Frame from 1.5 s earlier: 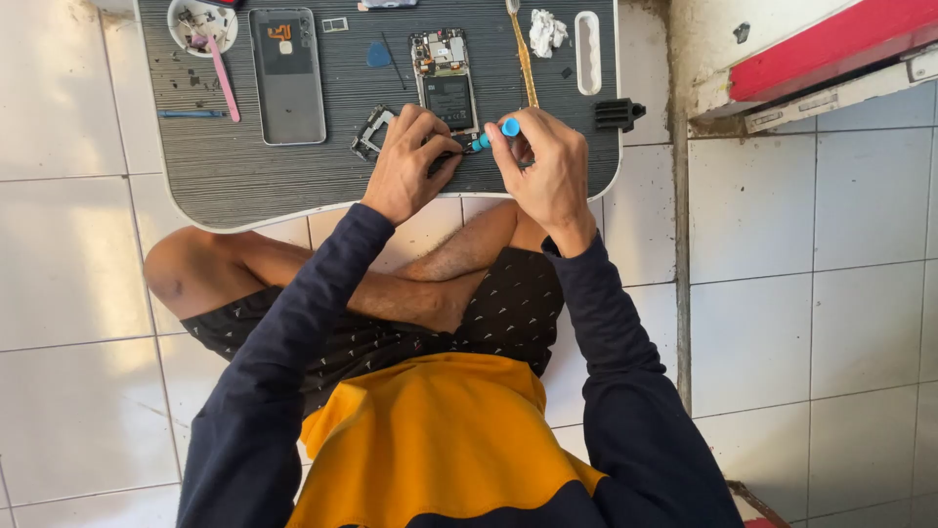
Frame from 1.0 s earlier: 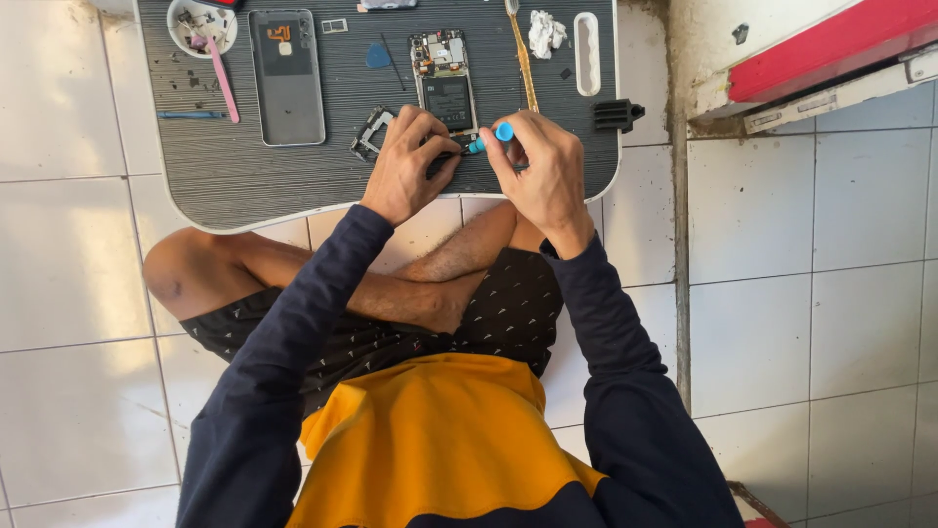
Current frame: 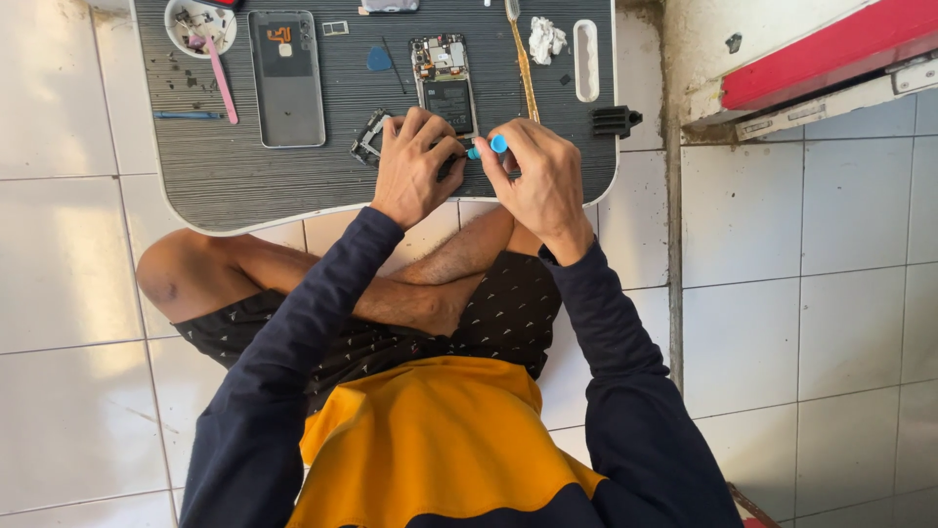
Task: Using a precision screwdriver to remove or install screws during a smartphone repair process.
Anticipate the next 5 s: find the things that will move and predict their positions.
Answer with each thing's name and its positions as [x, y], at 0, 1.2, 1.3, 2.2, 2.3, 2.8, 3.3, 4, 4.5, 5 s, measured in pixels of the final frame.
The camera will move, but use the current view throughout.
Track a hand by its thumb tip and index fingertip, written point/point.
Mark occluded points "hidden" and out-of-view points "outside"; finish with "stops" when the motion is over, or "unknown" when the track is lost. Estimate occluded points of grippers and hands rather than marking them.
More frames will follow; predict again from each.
blue precision screwdriver: [482, 150] [477, 129] [482, 131] [482, 131] [479, 133] [483, 130] [471, 150] [474, 151] [390, 94] [311, 95]
left hand: [461, 160]/[458, 157] [484, 147]/[475, 138] [471, 146]/[482, 104] [464, 133]/[469, 68] [475, 144]/[455, 63] [482, 149]/[468, 129] [461, 166]/[457, 133] [458, 163]/[456, 134] [456, 164]/[452, 141] [441, 171]/[435, 144]
right hand: [479, 141]/[492, 149] [464, 141]/[464, 120] [468, 136]/[479, 135] [460, 139]/[470, 107] [468, 136]/[470, 136] [471, 132]/[470, 131] [487, 140]/[479, 143] [479, 157]/[482, 144] [379, 103]/[377, 74] [304, 99]/[296, 88]

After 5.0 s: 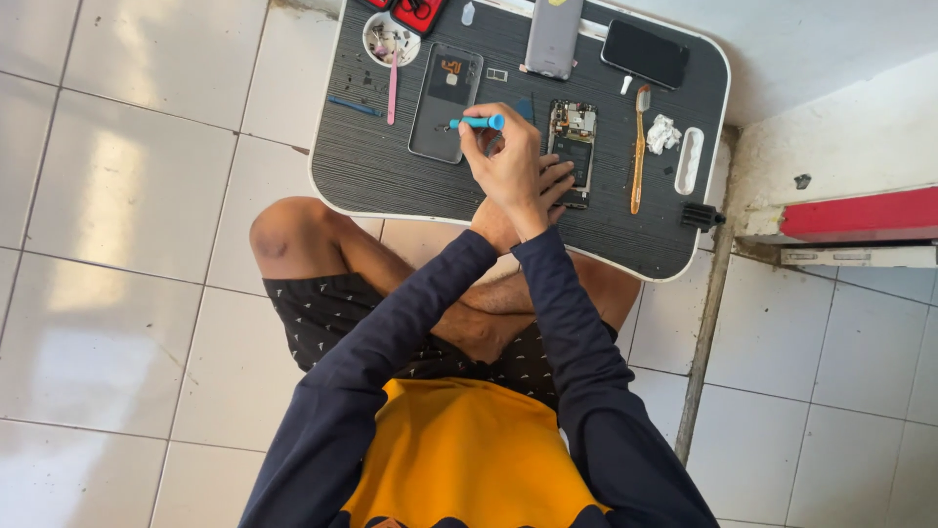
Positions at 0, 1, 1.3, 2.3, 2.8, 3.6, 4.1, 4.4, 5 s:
blue precision screwdriver: [475, 123] [574, 161] [642, 216] [622, 215] [622, 215] [619, 216] [622, 216] [620, 209] [618, 178]
left hand: [540, 215]/[544, 191] [548, 213]/[556, 184] [556, 212]/[559, 179] [532, 198]/[559, 177] [526, 191]/[558, 176] [530, 194]/[555, 183] [529, 194]/[553, 184] [531, 194]/[556, 185] [593, 191]/[580, 187]
right hand: [467, 124]/[466, 114] [574, 161]/[574, 151] [645, 216]/[645, 209] [623, 214]/[623, 206] [624, 217]/[625, 209] [619, 218]/[621, 213] [622, 216]/[621, 212] [614, 200]/[621, 213] [595, 171]/[622, 215]

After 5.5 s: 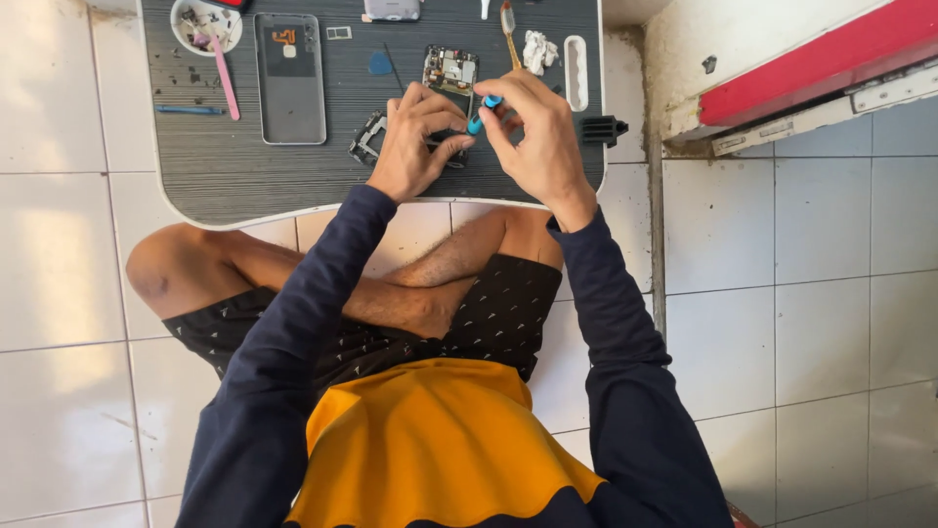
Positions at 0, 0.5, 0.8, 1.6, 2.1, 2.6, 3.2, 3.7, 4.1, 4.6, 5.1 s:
blue precision screwdriver: [481, 117] [459, 131] [467, 122] [483, 127] [482, 123] [482, 124] [476, 128] [477, 134] [454, 130] [518, 131] [519, 140]
opened smartphone with exposed battery and board: [447, 100] [446, 103] [446, 102] [447, 98] [449, 99] [449, 101] [447, 102] [442, 117] [427, 124] [451, 104] [455, 103]
left hand: [478, 141]/[468, 134] [470, 150]/[466, 133] [475, 143]/[459, 131] [480, 140]/[482, 106] [471, 145]/[479, 101] [474, 151]/[479, 98] [489, 162]/[463, 134] [472, 147]/[472, 124] [401, 162]/[392, 91] [444, 181]/[431, 106] [453, 162]/[457, 129]
right hand: [483, 108]/[474, 92] [463, 131]/[447, 102] [460, 126]/[470, 129] [455, 120]/[492, 134] [468, 129]/[462, 121] [470, 123]/[481, 134] [465, 122]/[490, 135] [462, 136]/[473, 142] [458, 124]/[464, 129] [522, 118]/[528, 125] [503, 140]/[503, 134]

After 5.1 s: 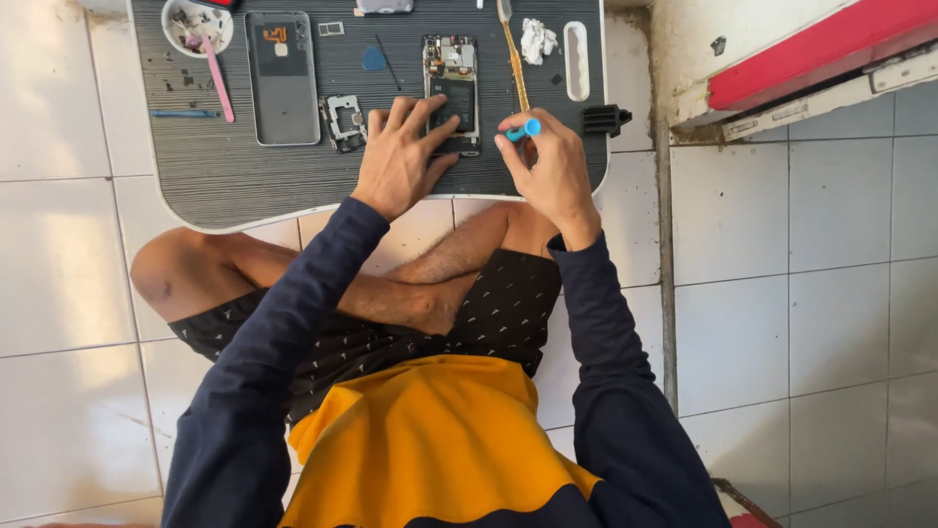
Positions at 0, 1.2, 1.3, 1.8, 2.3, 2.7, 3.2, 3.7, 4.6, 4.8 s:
blue precision screwdriver: [517, 133] [494, 127] [491, 125] [487, 120] [492, 116] [490, 120] [485, 120] [513, 130] [492, 116] [493, 127]
left hand: [452, 158]/[455, 124] [457, 150]/[448, 118] [457, 150]/[448, 118] [456, 149]/[450, 120] [458, 152]/[450, 119] [458, 152]/[449, 120] [456, 151]/[450, 120] [454, 152]/[439, 111] stops
right hand: [501, 134]/[501, 128] [475, 121]/[477, 129] [474, 126]/[473, 132] [471, 122]/[473, 125] [472, 116]/[481, 122] [469, 115]/[481, 122] [461, 113]/[477, 128] [495, 118]/[492, 131] [472, 116]/[481, 124] [474, 125]/[477, 130]

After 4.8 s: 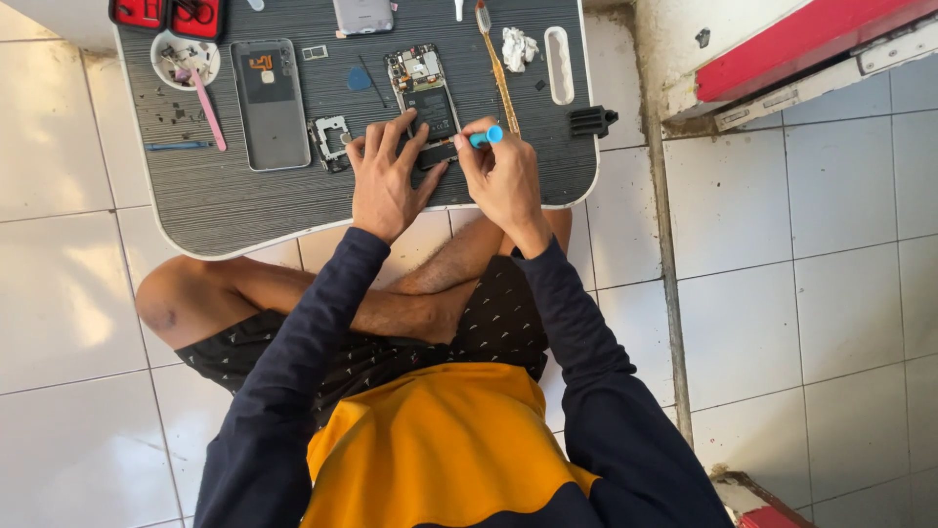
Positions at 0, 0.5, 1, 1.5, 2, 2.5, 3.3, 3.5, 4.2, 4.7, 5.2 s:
blue precision screwdriver: [478, 139] [481, 136] [508, 144] [502, 146] [465, 129] [490, 142] [300, 129] [301, 126] [418, 134] [509, 150] [504, 148]
left hand: [444, 164]/[424, 132] [445, 165]/[425, 133] [444, 165]/[424, 133] [443, 165]/[423, 134] [445, 167]/[424, 133] [444, 168]/[426, 136] [406, 181]/[392, 154] [416, 175]/[403, 149] [428, 169]/[414, 137] [432, 157]/[413, 128] [431, 156]/[413, 126]
right hand: [459, 139]/[463, 143] [464, 138]/[467, 141] [498, 137]/[485, 140] [494, 138]/[481, 145] [444, 123]/[467, 150] [479, 136]/[475, 130] [295, 130]/[288, 123] [299, 128]/[290, 119] [425, 141]/[413, 122] [520, 154]/[511, 143] [513, 151]/[506, 141]

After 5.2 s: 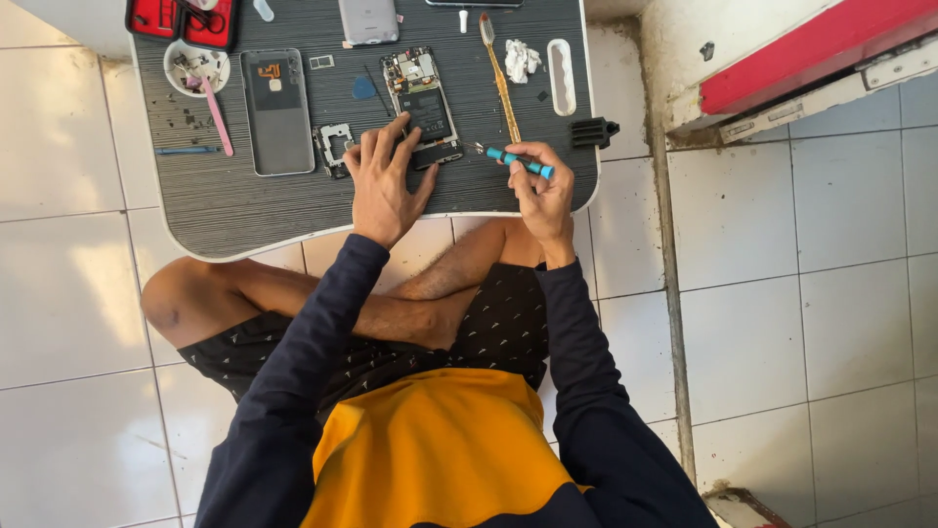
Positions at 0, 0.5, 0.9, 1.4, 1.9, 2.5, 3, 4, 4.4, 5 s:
left hand: [435, 165]/[418, 135] [435, 165]/[418, 135] [437, 165]/[425, 134] [453, 158]/[458, 140] [454, 158]/[456, 144] stops

